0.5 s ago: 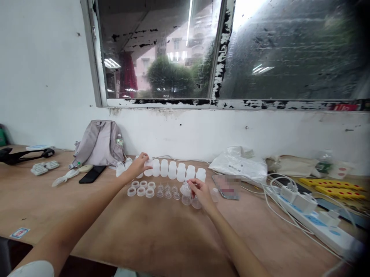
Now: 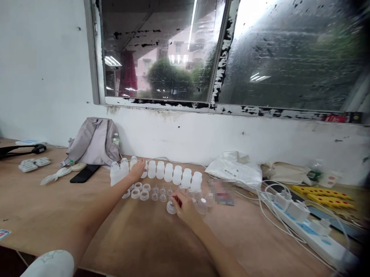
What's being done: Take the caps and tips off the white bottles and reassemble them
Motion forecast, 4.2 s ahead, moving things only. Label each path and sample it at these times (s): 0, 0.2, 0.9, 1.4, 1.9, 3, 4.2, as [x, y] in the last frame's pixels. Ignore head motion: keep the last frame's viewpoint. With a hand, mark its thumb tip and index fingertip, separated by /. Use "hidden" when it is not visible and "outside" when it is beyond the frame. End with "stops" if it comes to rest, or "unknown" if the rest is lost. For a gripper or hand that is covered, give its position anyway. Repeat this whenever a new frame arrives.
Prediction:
translucent screw ring: [171, 208] [166, 213] [160, 215] [142, 219] [121, 203] stops
clear silicone bottle tip: [172, 202] [167, 207] [161, 210] [153, 217] [154, 203] [154, 203] hidden
white bottle with ring and tip: [134, 163] [134, 163] [134, 163] [134, 163] [134, 163] [133, 166] [160, 213]
left hand: [146, 170]/[145, 163] [146, 169]/[147, 161] [162, 223]/[164, 206] [144, 225]/[146, 213] [121, 206]/[121, 196] [137, 154]/[132, 152] [170, 212]/[172, 203]
right hand: [173, 198]/[171, 201] [168, 206]/[167, 205] [167, 211]/[161, 209] [160, 219]/[154, 214] [158, 204]/[156, 202] [164, 199]/[161, 194] [160, 196]/[168, 200]

